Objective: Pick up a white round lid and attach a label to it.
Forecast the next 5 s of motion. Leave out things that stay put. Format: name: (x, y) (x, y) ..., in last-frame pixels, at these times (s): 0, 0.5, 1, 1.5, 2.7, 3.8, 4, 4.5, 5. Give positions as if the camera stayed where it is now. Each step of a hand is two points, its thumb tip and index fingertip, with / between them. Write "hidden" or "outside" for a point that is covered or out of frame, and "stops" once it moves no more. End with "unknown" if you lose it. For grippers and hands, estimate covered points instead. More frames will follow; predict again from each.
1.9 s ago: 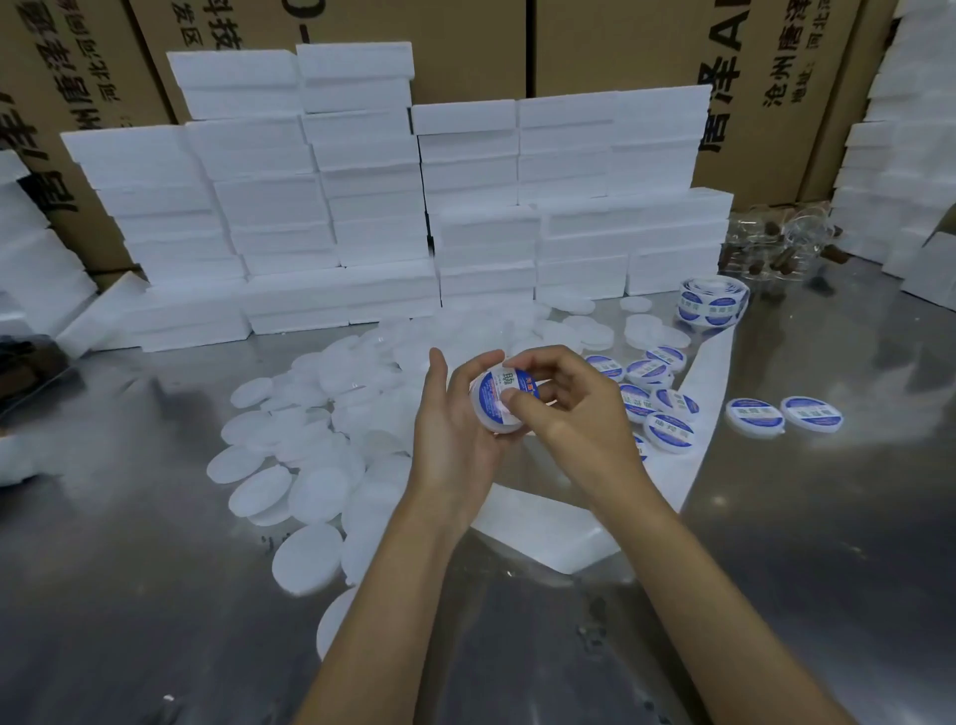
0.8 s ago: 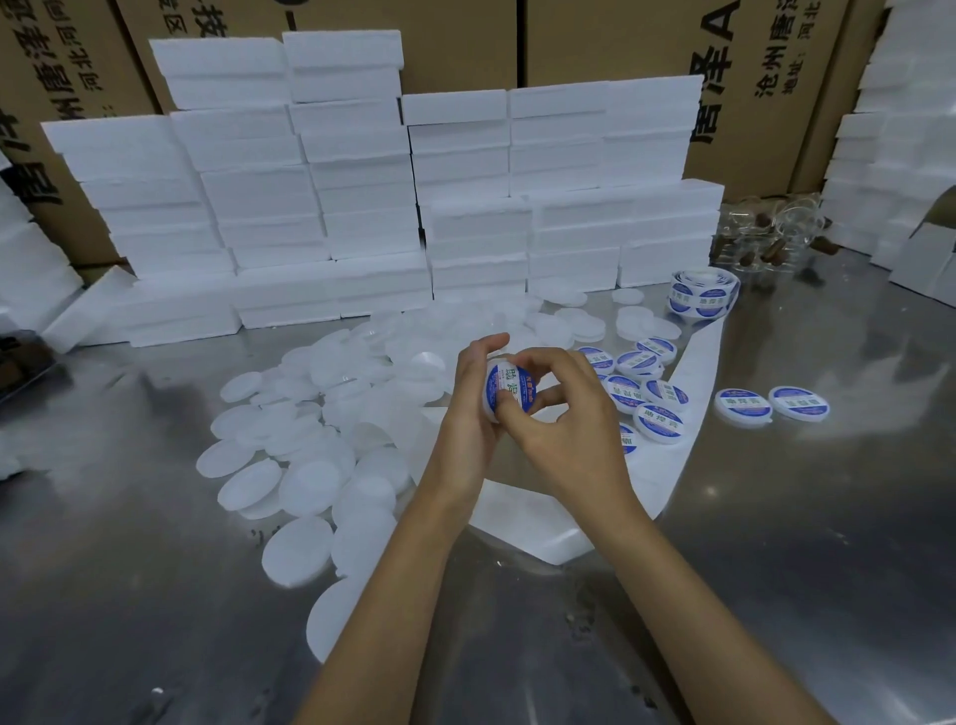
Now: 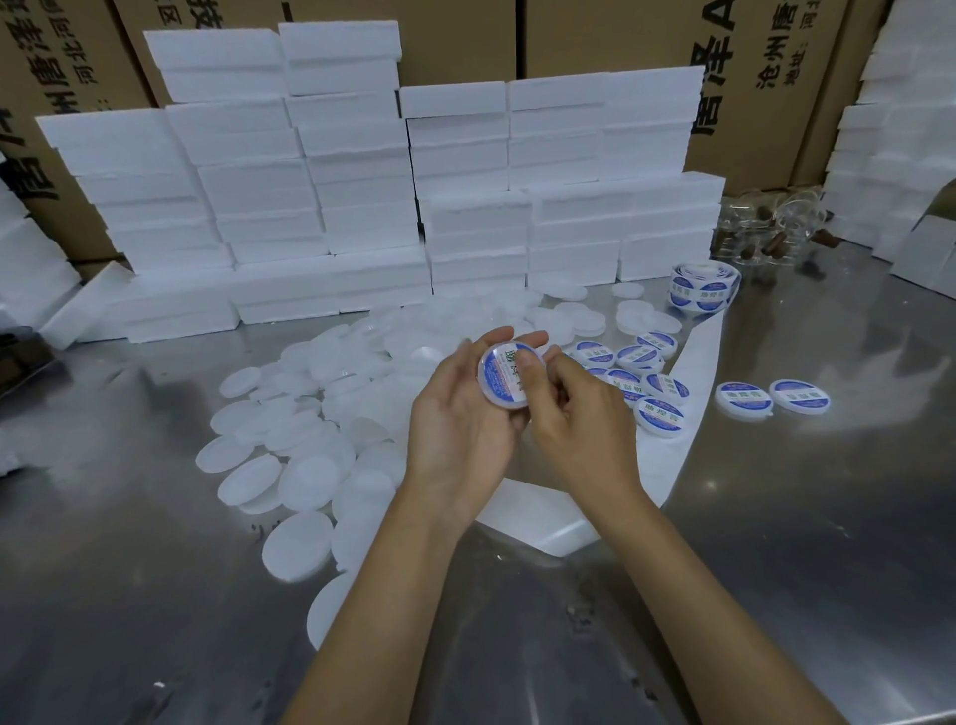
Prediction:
white round lid: (509, 375) (520, 390) (535, 387) (514, 388) (780, 382) (791, 422) stops
blue and white round label: (509, 374) (520, 389) (535, 385) (514, 387) (781, 380) (792, 419) stops
white round lid: hidden hidden hidden hidden hidden (521, 337) (528, 323) (483, 387) (479, 385)
white label backing strip: (553, 523) (553, 523) (553, 523) (553, 523) (553, 523) (553, 523) (553, 523) (553, 523) (562, 477)
left hand: (481, 345)/(521, 333) (520, 380)/(506, 356) (515, 368)/(512, 360) (521, 376)/(507, 363) (499, 385)/(504, 361) (455, 401)/(482, 380) (457, 400)/(481, 378) (486, 387)/(481, 334) (509, 390)/(497, 347)
right hand: (523, 356)/(553, 411) (550, 355)/(550, 397) (562, 352)/(540, 399) (525, 365)/(546, 420) (758, 385)/(724, 384) (525, 350)/(523, 335) (524, 335)/(538, 310) (496, 412)/(499, 366) (609, 495)/(597, 480)

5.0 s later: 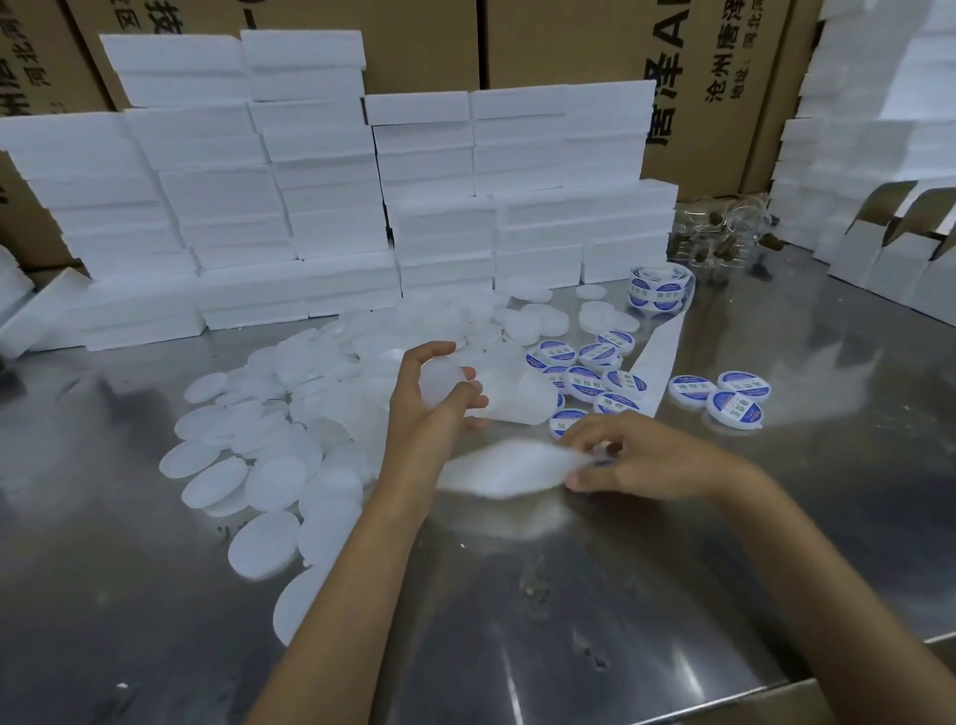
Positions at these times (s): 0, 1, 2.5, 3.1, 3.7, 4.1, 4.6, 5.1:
white round lid: (442, 383) (488, 421) (487, 422) (441, 376) (458, 379) (463, 379) (457, 369) (489, 378)
blue and white round label: hidden (557, 425) (602, 368) (455, 364) (459, 377) (466, 378) (457, 368) (489, 377)
white label backing strip: (523, 468) (524, 418) (553, 441) (492, 517) stops
left hand: (471, 386)/(459, 346) (510, 407)/(515, 410) (526, 416)/(508, 410) (398, 351)/(445, 337) (418, 349)/(465, 343) (444, 349)/(478, 342) (410, 349)/(460, 340) (490, 379)/(490, 346)
right hand: (567, 484)/(557, 470) (552, 433)/(534, 391) (602, 376)/(608, 347) (450, 372)/(449, 341) (451, 381)/(452, 353) (458, 381)/(459, 347) (439, 377)/(493, 348) (513, 343)/(522, 404)

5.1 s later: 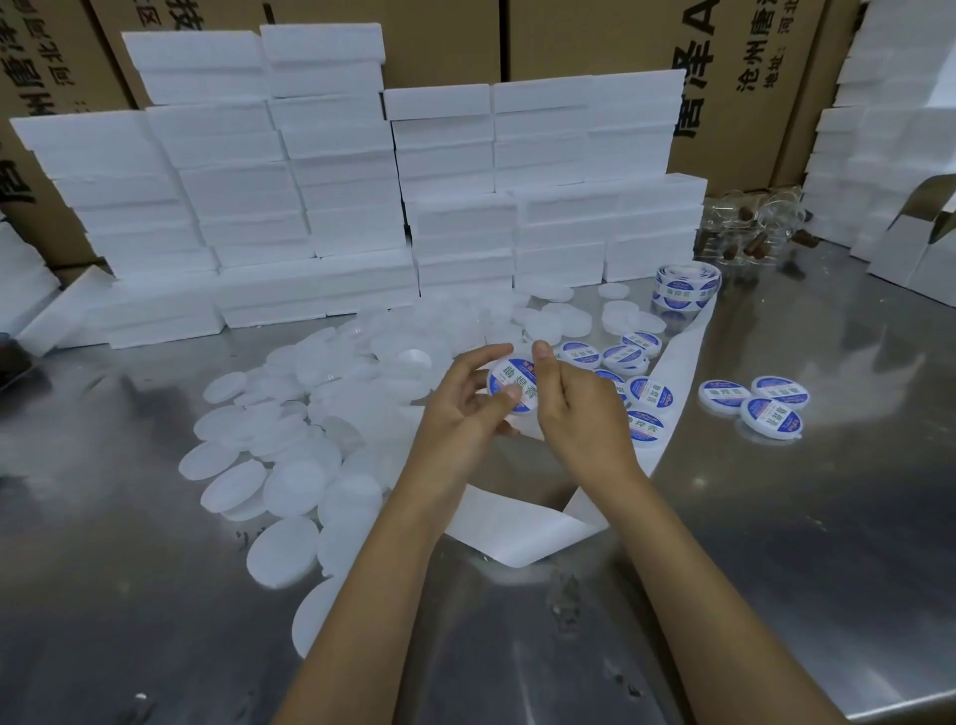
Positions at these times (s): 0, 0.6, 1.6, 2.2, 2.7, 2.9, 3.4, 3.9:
white round lid: (514, 384) (517, 387) (489, 390) (755, 381) (761, 404) stops
blue and white round label: (514, 383) (517, 385) (489, 389) (755, 380) (761, 401) stops
white round lid: hidden hidden hidden hidden hidden hidden (500, 377) (505, 348)
left hand: (514, 385)/(514, 350) (515, 385)/(503, 354) (489, 372)/(483, 357) (474, 385)/(473, 358) (444, 400)/(466, 378) (445, 386)/(462, 378) (442, 405)/(468, 386) (455, 381)/(456, 361)
right hand: (538, 347)/(547, 411) (538, 350)/(541, 407) (506, 367)/(518, 416) (736, 390)/(717, 385) (597, 334)/(587, 341) (509, 356)/(509, 349) (496, 373)/(507, 360) (521, 324)/(514, 337)

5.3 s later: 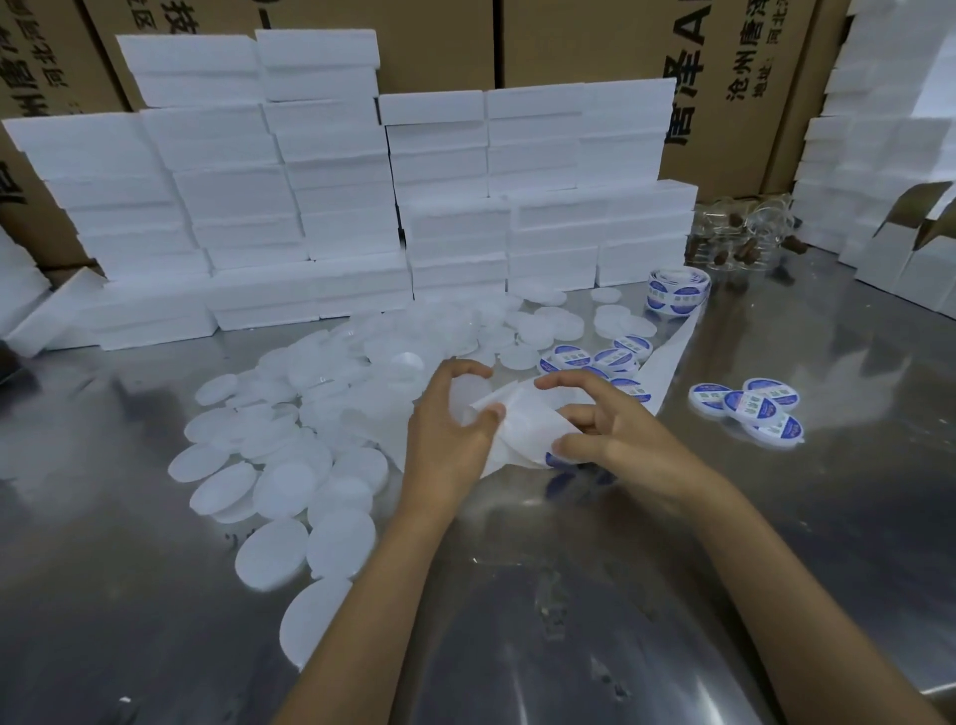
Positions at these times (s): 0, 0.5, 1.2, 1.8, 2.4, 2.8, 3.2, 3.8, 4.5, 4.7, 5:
white round lid: (468, 398) (465, 405) (477, 416) (487, 422) (452, 382) (454, 381) (458, 378) (470, 373) (497, 376) (495, 390) (484, 387)
blue and white round label: (562, 457) (562, 449) (557, 453) (596, 408) (477, 351) (455, 377) (461, 377) (471, 372) (498, 375) (495, 388) (484, 385)
white label backing strip: (526, 425) (519, 429) (518, 446) (534, 456) (512, 613) stops
left hand: (496, 406)/(490, 374) (490, 412)/(477, 378) (493, 430)/(494, 392) (499, 441)/(503, 401) (401, 350)/(459, 345) (410, 353)/(467, 350) (429, 348)/(476, 347) (452, 350)/(484, 343) (487, 371)/(494, 340) (502, 392)/(484, 360) (461, 360)/(459, 375)
right hand: (554, 446)/(537, 390) (567, 451)/(543, 432) (558, 447)/(531, 431) (600, 407)/(600, 395) (489, 361)/(483, 322) (462, 383)/(460, 349) (463, 382)/(468, 347) (466, 376)/(510, 322) (524, 349)/(514, 389) (520, 352)/(510, 390) (492, 371)/(504, 419)

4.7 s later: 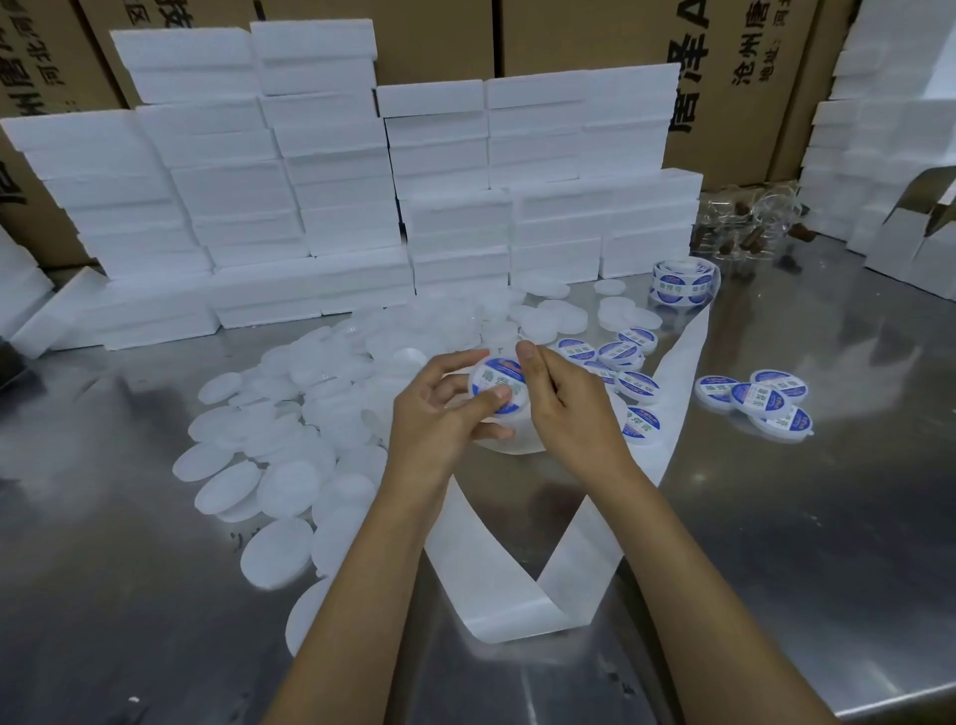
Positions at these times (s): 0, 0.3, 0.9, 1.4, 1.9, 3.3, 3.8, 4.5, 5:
white round lid: (499, 387) (486, 385) (486, 385) (615, 324) (741, 387) (744, 394) stops
blue and white round label: (499, 386) (486, 384) (486, 384) (615, 322) (741, 383) (744, 391) stops
white round lid: hidden hidden hidden hidden hidden (476, 348) (443, 398) (463, 369) (457, 397)
white label backing strip: (515, 611) (515, 611) (515, 611) (515, 611) (515, 611) (515, 611) (515, 611) (543, 436) (515, 443)
left hand: (506, 389)/(487, 356) (463, 356)/(462, 371) (473, 370)/(474, 351) (472, 365)/(469, 340) (458, 377)/(474, 356) (471, 346)/(447, 324) (441, 379)/(453, 358) (516, 385)/(479, 325) (474, 410)/(468, 368)
right hand: (523, 347)/(514, 386) (496, 367)/(508, 415) (488, 365)/(504, 414) (614, 322)/(606, 361) (716, 376)/(692, 369) (502, 328)/(491, 338) (596, 557)/(553, 535) (540, 441)/(544, 451) (572, 479)/(553, 460)

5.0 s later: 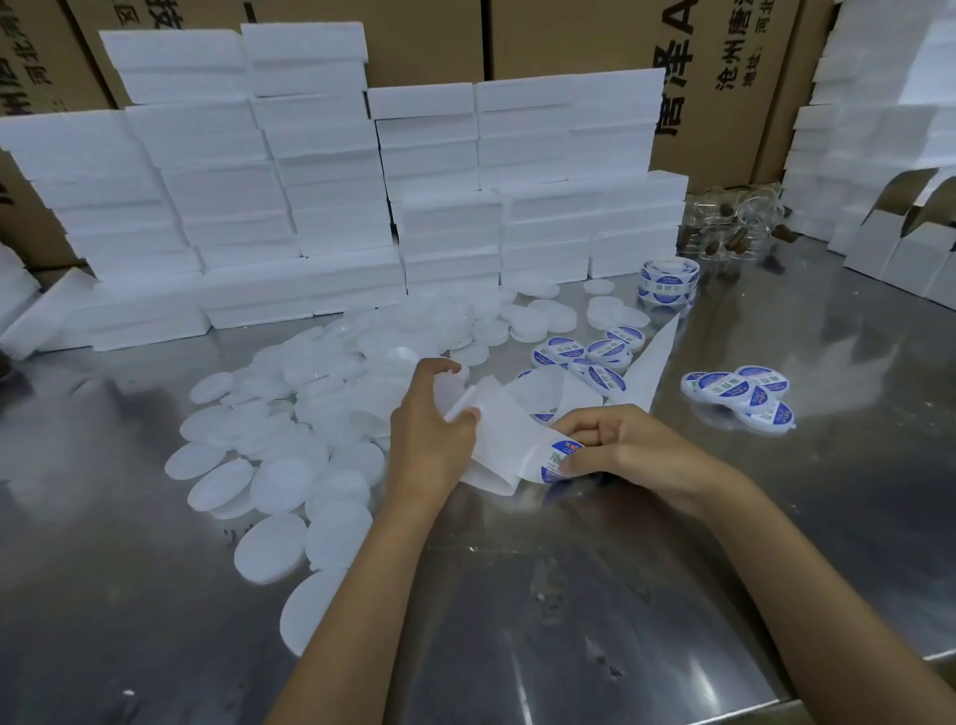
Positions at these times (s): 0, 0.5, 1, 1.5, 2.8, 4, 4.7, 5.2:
white round lid: (448, 393) (464, 407) (460, 407) (414, 359) (561, 394) (561, 378) (576, 388) (582, 376)
blue and white round label: (562, 460) (562, 454) (588, 403) (610, 387) (573, 390) (561, 376) (576, 387) (582, 374)
white label backing strip: (505, 437) (513, 430) (523, 406) (535, 428) (550, 521) stops
left hand: (465, 405)/(459, 364) (469, 428)/(473, 383) (454, 430)/(468, 382) (475, 364)/(423, 312) (507, 345)/(574, 359) (511, 339)/(568, 349) (537, 349)/(591, 356) (555, 346)/(587, 349)
right hand: (561, 472)/(543, 453) (562, 461)/(540, 445) (596, 428)/(603, 412) (605, 391)/(606, 362) (558, 393)/(570, 365) (547, 384)/(599, 397) (595, 358)/(613, 430) (606, 354)/(615, 415)

